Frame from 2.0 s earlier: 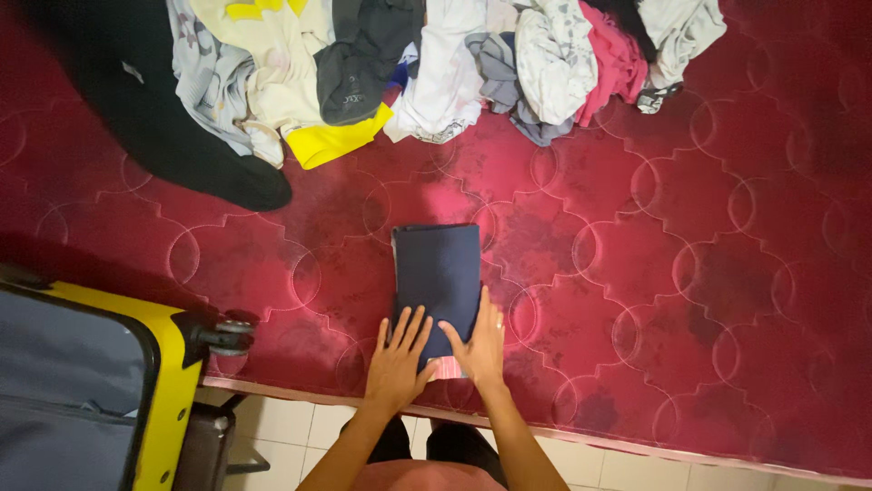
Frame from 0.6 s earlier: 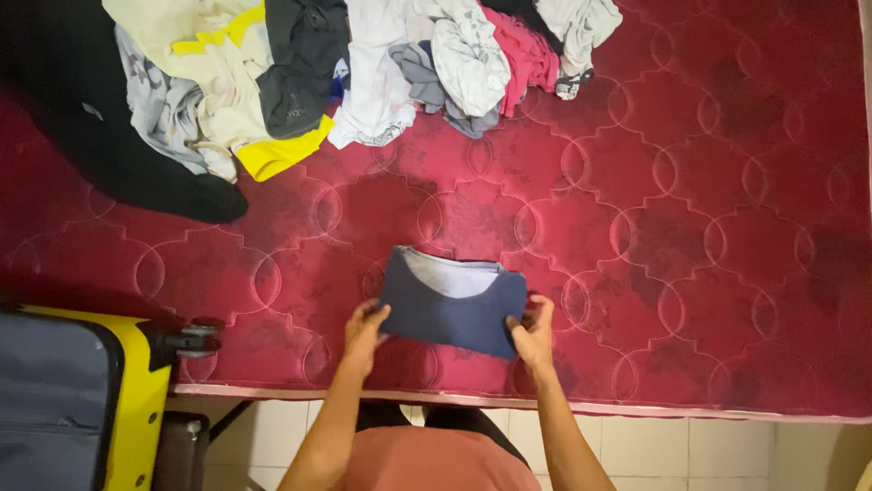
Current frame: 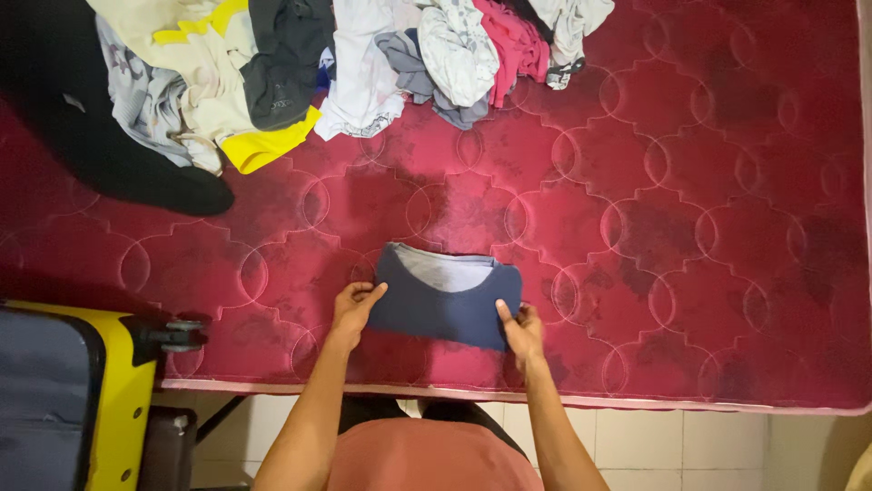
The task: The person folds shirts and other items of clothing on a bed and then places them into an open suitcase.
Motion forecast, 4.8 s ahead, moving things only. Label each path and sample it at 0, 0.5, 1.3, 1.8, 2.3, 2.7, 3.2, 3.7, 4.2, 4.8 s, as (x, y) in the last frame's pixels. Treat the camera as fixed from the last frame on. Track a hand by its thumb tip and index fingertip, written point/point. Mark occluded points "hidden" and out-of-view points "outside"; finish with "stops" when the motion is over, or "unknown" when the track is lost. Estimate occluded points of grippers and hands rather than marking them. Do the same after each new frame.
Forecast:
navy shirt with gray neckline: (446, 299) (451, 295) (439, 301) (394, 338) outside outside outside outside outside outside
left hand: (383, 287)/(377, 289) (395, 291)/(372, 272) (382, 297)/(359, 285) (348, 352)/(344, 329) outside outside outside outside outside outside
right hand: (504, 303)/(509, 304) (504, 302)/(525, 285) (487, 315)/(515, 306) (472, 328)/(454, 314) (221, 475)/(208, 465) outside outside outside outside outside

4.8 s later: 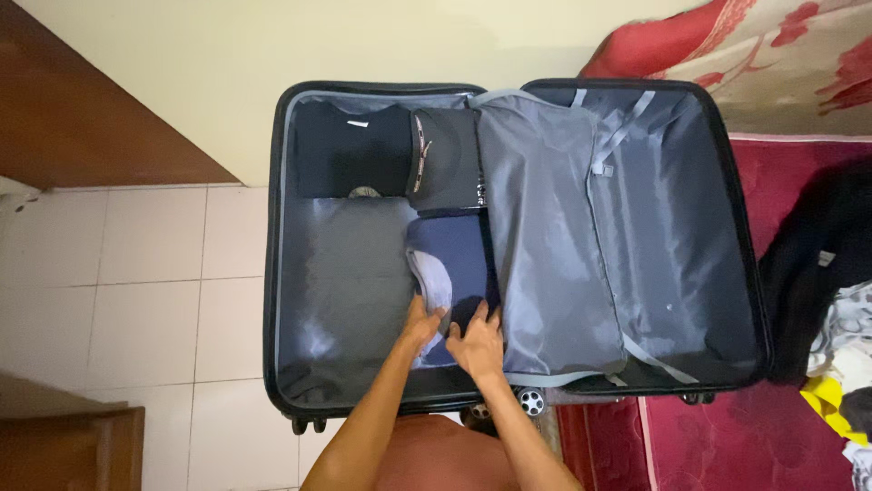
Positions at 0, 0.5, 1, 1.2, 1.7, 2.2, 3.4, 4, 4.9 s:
navy shirt with gray neckline: (450, 280) (450, 283) (454, 281) (452, 278) (456, 277) (489, 278) hidden hidden hidden
left hand: (443, 308)/(429, 296) (438, 298)/(407, 273) (435, 291)/(416, 262) (444, 308)/(417, 269) (448, 307)/(423, 266) (508, 291)/(489, 254) outside outside outside
right hand: (453, 327)/(488, 301) (458, 328)/(473, 294) (459, 327)/(478, 297) (460, 329)/(481, 297) (459, 333)/(483, 308) (619, 345)/(612, 335) outside outside outside

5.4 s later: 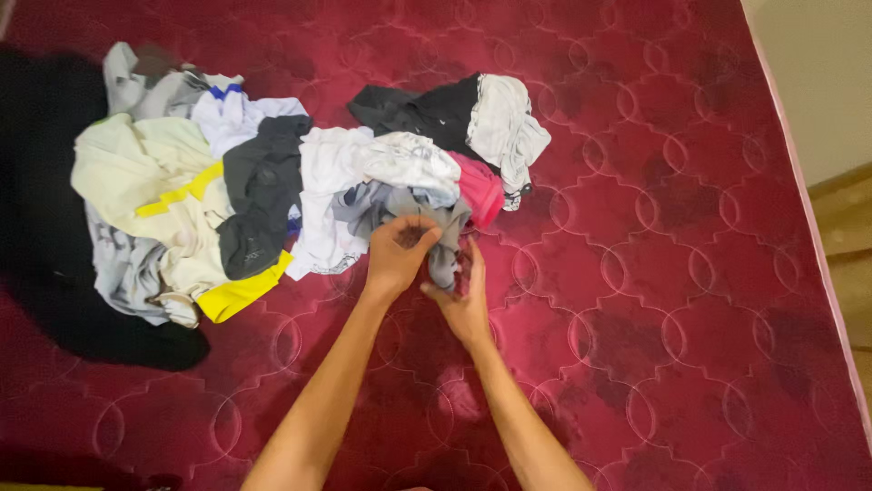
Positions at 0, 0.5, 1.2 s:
gray garment: (413, 225) (421, 281) (498, 360)
left hand: (437, 231)/(433, 227) (490, 350)/(459, 283) (368, 361)/(369, 344)
right hand: (428, 287)/(470, 241) (513, 299)/(492, 301) (618, 370)/(598, 376)

